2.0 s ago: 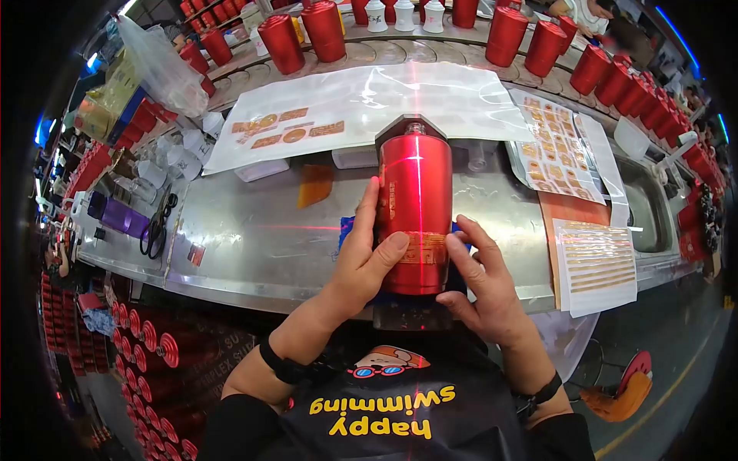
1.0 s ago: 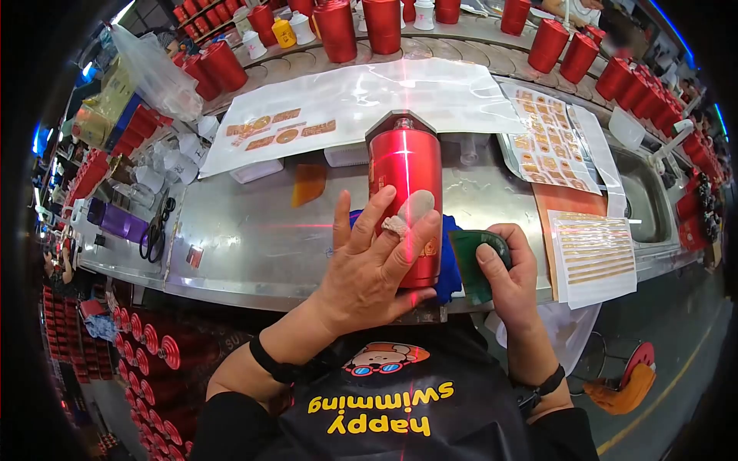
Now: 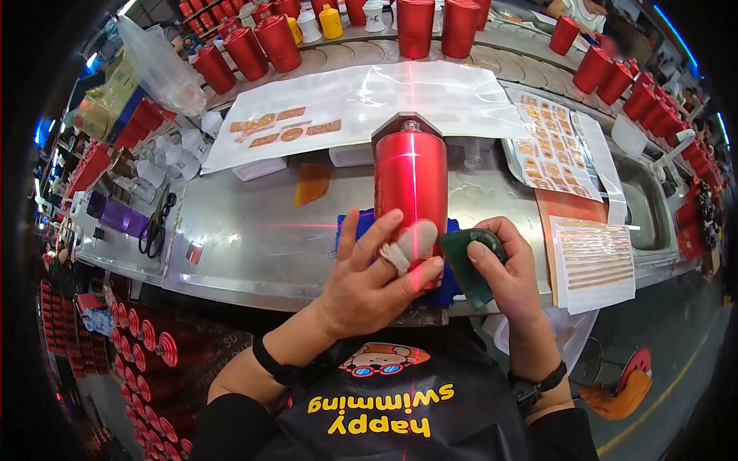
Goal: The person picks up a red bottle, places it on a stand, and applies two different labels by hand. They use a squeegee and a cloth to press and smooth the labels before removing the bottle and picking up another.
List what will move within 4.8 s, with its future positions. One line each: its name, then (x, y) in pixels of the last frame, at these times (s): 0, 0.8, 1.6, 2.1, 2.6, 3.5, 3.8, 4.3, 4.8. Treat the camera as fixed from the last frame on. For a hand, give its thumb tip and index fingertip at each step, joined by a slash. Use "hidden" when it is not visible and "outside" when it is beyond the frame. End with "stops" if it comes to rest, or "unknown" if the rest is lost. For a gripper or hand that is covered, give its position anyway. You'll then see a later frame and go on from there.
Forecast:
green squeegee: (470, 260) (460, 240) (398, 290) (466, 241) (470, 230) (435, 241) (455, 197) (440, 246) (469, 246)
gold decal label strip: (416, 242) (403, 243) (405, 243) (407, 242) (406, 243) (402, 242) (401, 243) (396, 243) (404, 245)
left hand: (417, 284)/(438, 267) (418, 289)/(370, 198) (402, 287)/(360, 207) (406, 287)/(368, 211) (406, 286)/(370, 213) (410, 286)/(367, 207) (411, 286)/(366, 205) (413, 293)/(365, 206) (404, 293)/(372, 208)
right hand: (471, 245)/(472, 237) (458, 248)/(456, 224) (421, 309)/(406, 294) (468, 224)/(465, 228) (473, 215)/(471, 215) (435, 239)/(438, 221) (447, 201)/(454, 186) (433, 234)/(439, 216) (462, 229)/(466, 219)

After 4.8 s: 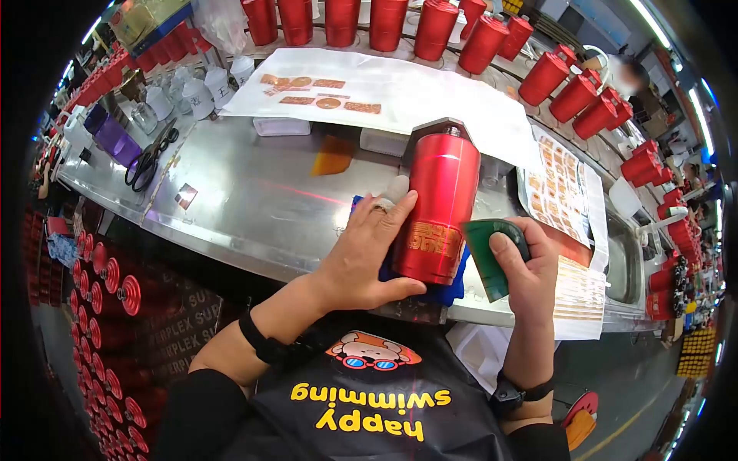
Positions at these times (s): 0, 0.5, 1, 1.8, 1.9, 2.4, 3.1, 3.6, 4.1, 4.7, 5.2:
green squeegee: (491, 254) (484, 259) (482, 262) (478, 261) (478, 262) (476, 262) (492, 257) (485, 249) stops
left hand: (420, 285)/(411, 196) (404, 242)/(406, 185) (405, 243)/(407, 184) (407, 247)/(408, 183) (410, 247)/(410, 183) (416, 245)/(408, 184) (420, 236)/(403, 230) (413, 236)/(403, 230) (404, 241)/(397, 232) (401, 247)/(396, 236) (403, 246)/(397, 239)
right hand: (492, 237)/(492, 230) (487, 243)/(487, 234) (483, 247)/(484, 237) (480, 247)/(481, 237) (480, 249)/(480, 238) (480, 247)/(479, 238) (498, 243)/(495, 233) (484, 246)/(473, 221) (471, 246)/(466, 216) stops

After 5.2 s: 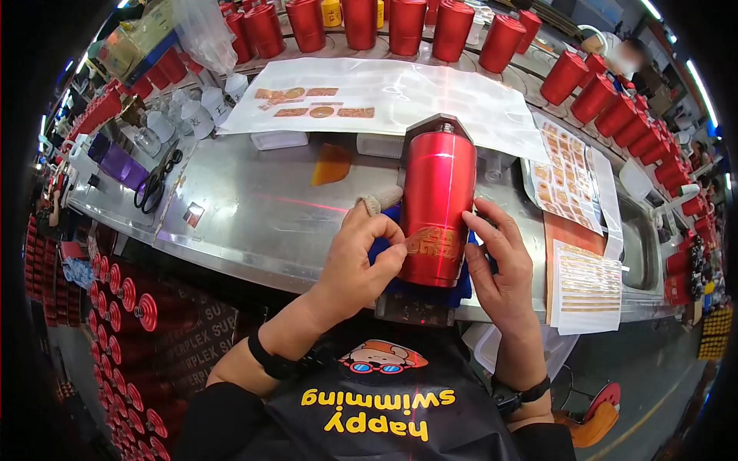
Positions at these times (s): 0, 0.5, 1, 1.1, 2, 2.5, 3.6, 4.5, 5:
gold decal label strip: (431, 241) (432, 241) (436, 242) (437, 243) (439, 242) (435, 241) (433, 242) (452, 241) (465, 240)
left hand: (400, 250)/(395, 243) (411, 242)/(399, 233) (408, 236)/(400, 232) (411, 236)/(403, 231) (416, 233)/(404, 226) (408, 231)/(394, 227) unknown

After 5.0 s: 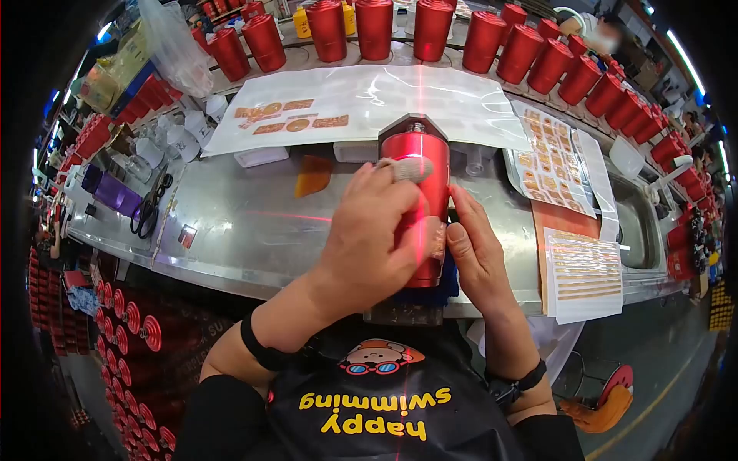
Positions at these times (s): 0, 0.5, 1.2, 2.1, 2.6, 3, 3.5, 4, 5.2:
red bottle: (417, 202) (413, 208) (414, 208) (416, 208) (414, 208) (414, 208) (414, 204) (412, 208) (654, 218)
gold decal label strip: (436, 239) (411, 240) (417, 241) (425, 242) (412, 242) (423, 242) (459, 279) (436, 260) (649, 234)
left hand: (428, 222)/(415, 218) (382, 231)/(373, 227) (396, 235)/(383, 233) (410, 227)/(398, 223) (385, 227)/(376, 224) (399, 237)/(390, 233) (440, 303)/(464, 276) (415, 186)/(385, 162) (427, 230)/(379, 119)
right hand: (447, 228)/(454, 188) (420, 243)/(453, 186) (444, 224)/(452, 184) (441, 232)/(453, 189) unknown

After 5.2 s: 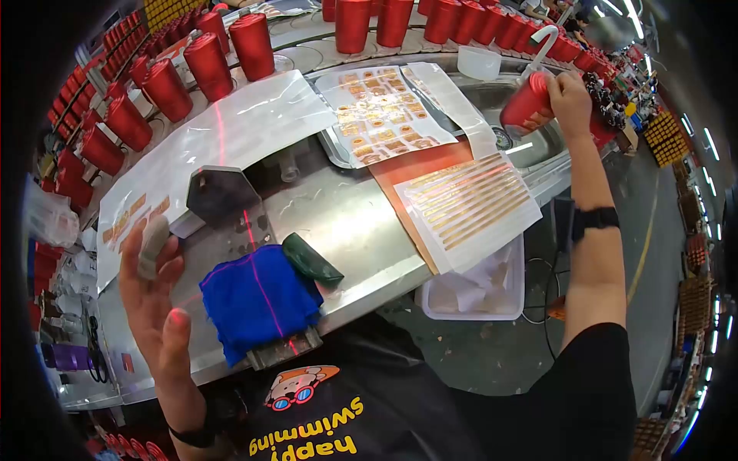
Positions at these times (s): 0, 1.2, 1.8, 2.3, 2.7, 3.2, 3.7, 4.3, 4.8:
red bottle: (528, 106) (339, 156) (249, 265) (235, 256) (229, 260) (224, 260) (223, 262) (218, 264) (224, 261)
green squeegee: (311, 259) (311, 259) (311, 259) (311, 259) (296, 264) (301, 254) (260, 273) stops
gold decal label strip: (529, 124) (325, 249) (265, 317) (238, 311) (235, 313) (243, 317) (236, 312) (234, 311) (220, 311)
left hand: (177, 316)/(136, 227) (269, 312)/(230, 256) (267, 339)/(193, 292) (260, 330)/(194, 278) (257, 331)/(197, 291) (254, 331)/(228, 312) (222, 339)/(203, 328) (226, 340)/(205, 326) (228, 334)/(215, 328)
right hand: (548, 75)/(556, 85) (346, 32)/(348, 52) (202, 166)/(215, 171) (250, 211)/(253, 189) (304, 269)/(283, 239) (323, 248)/(296, 225) (288, 257)/(254, 237) (266, 341)/(235, 247) (277, 329)/(228, 246)

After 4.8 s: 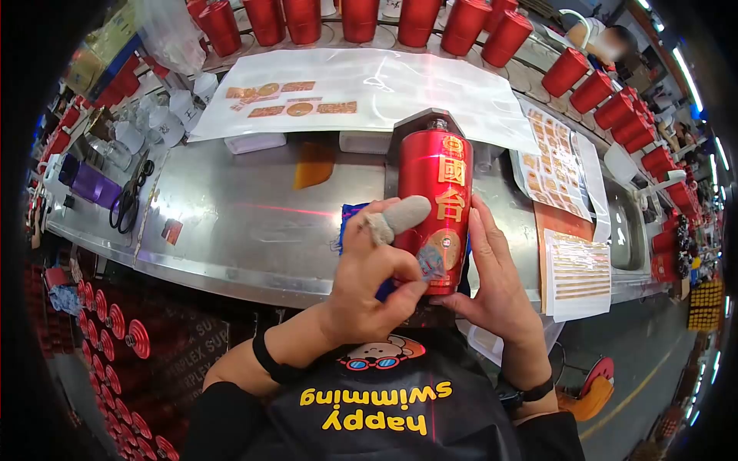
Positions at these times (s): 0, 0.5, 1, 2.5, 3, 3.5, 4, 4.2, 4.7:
gold decal label strip: (434, 259) (423, 254) (428, 259) (420, 249) stops
left hand: (413, 283)/(412, 272) (376, 271)/(377, 244) (413, 294)/(395, 226) (388, 240)/(376, 240) (385, 239)/(376, 240) (390, 238)/(380, 238) (384, 240)/(378, 239) (396, 243)/(383, 243) (388, 242)/(378, 243)
right hand: (437, 297)/(473, 206) (441, 290)/(471, 209) (435, 291)/(472, 209) (461, 255)/(481, 197) (425, 252)/(477, 186) (425, 253)/(478, 186) (425, 250)/(478, 185) (415, 254)/(480, 184) (422, 247)/(479, 185)

